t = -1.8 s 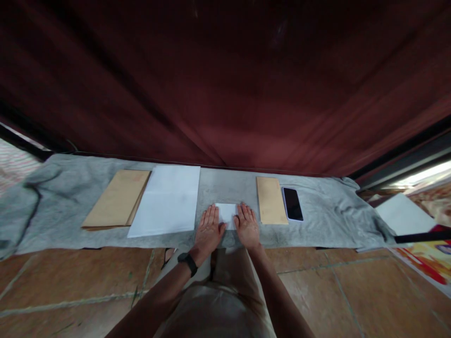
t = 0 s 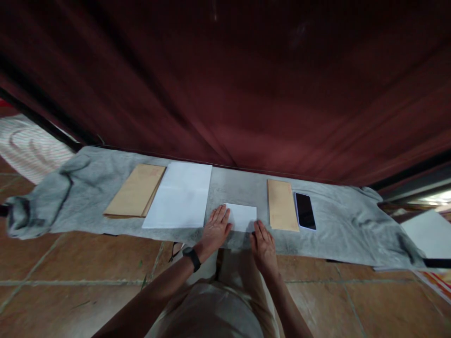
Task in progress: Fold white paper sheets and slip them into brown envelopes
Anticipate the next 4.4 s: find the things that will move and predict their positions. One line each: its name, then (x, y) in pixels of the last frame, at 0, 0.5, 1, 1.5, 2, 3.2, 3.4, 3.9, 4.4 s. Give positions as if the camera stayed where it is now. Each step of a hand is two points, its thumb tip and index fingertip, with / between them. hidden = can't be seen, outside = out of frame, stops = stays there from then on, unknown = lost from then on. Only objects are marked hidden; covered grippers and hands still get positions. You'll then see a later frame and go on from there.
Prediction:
folded white paper: (239, 218) (240, 219) (243, 219) (248, 219) (250, 225) (245, 240) (240, 240) (242, 218) (241, 217)
left hand: (229, 224)/(229, 211) (228, 227)/(230, 214) (229, 216)/(229, 219) (232, 223)/(236, 224) (225, 230)/(234, 216) (237, 235)/(237, 233) (235, 233)/(237, 231) (229, 221)/(227, 214) (235, 234)/(245, 227)
right hand: (253, 236)/(253, 223) (250, 221)/(252, 225) (258, 224)/(257, 224) (271, 219)/(255, 220) (263, 224)/(263, 221) (256, 229)/(258, 218) (255, 228)/(253, 226) (256, 221)/(255, 225) (255, 218)/(257, 210)

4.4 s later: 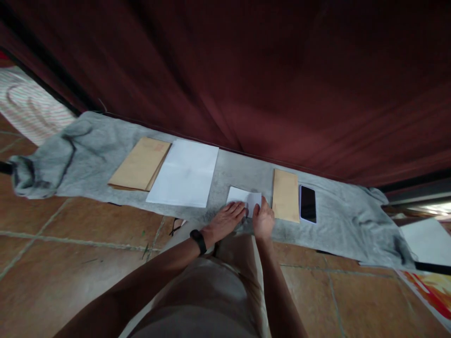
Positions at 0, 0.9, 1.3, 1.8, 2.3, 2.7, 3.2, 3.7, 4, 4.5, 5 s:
left hand: (236, 218)/(246, 212) (237, 236)/(244, 216) (234, 235)/(240, 215) (238, 211)/(239, 197) (238, 210)/(236, 194) (239, 211)/(237, 194) (237, 210)/(237, 194) (237, 210)/(237, 194) (241, 210)/(244, 198) (237, 209)/(235, 193) (238, 209)/(235, 193)
right hand: (258, 206)/(261, 197) (245, 224)/(249, 210) (239, 211)/(238, 199) (243, 207)/(244, 196) (245, 210)/(250, 198) (246, 211)/(251, 199) (249, 212)/(254, 200) (248, 212)/(251, 200) (247, 211)/(251, 199) (248, 211)/(252, 199) (256, 214)/(265, 201)

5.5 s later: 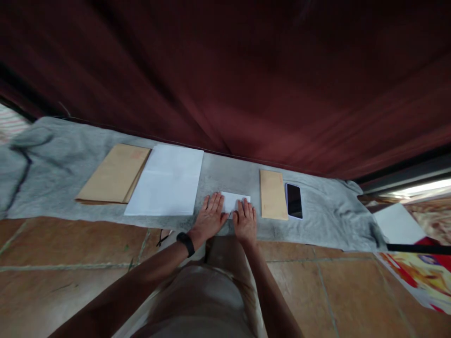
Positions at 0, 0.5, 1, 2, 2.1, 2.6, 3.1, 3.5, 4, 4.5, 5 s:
left hand: (227, 214)/(224, 198) (227, 215)/(224, 200) (226, 215)/(224, 199) (225, 215)/(224, 199) (225, 215)/(223, 199) (225, 212)/(223, 198) (222, 215)/(223, 201) (226, 224)/(226, 207) (224, 213)/(224, 200) (225, 210)/(225, 196) (225, 210)/(224, 195)

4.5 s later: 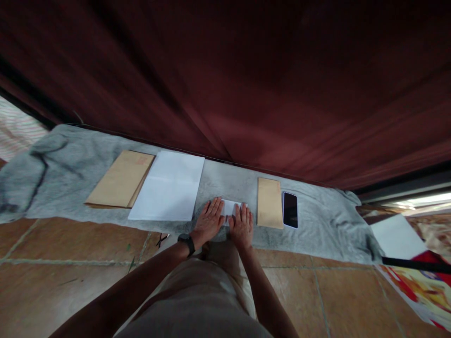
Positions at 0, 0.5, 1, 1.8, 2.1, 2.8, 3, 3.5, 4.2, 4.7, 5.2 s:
left hand: (223, 217)/(223, 203) (222, 218)/(222, 203) (222, 219)/(222, 205) (225, 228)/(228, 217) (225, 229)/(228, 217) (224, 225)/(227, 213) (227, 224)/(229, 211) (228, 221)/(231, 209) (219, 204)/(222, 200) (218, 204)/(221, 197) (217, 206)/(220, 204)

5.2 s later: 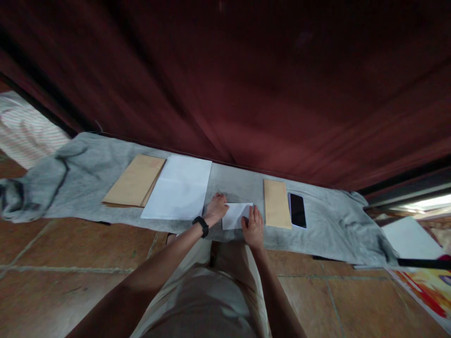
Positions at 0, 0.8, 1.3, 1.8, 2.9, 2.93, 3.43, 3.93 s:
folded white paper: (237, 216) (237, 216) (234, 216) (236, 215) (248, 220) stops
brown envelope: (135, 180) (135, 180) (130, 180) (124, 179) (204, 204) (203, 205) stops
left hand: (225, 206)/(228, 204) (166, 180)/(155, 170) unknown
right hand: (244, 219)/(250, 207) (250, 218)/(250, 221) (248, 218)/(248, 221) (251, 218)/(255, 212) (227, 220)/(224, 218) (228, 220)/(225, 218) (225, 225)/(215, 227) (221, 226)/(215, 228)

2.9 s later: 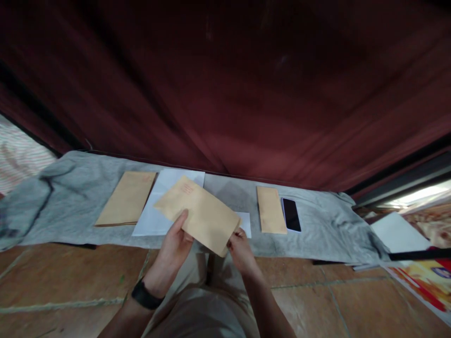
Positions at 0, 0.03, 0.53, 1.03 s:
left hand: (187, 213)/(187, 204) (184, 213)/(186, 203) (166, 222)/(189, 188) (172, 212)/(189, 188)
right hand: (222, 229)/(220, 228) (223, 229)/(220, 227) (220, 234)/(211, 237) (216, 236)/(210, 239)

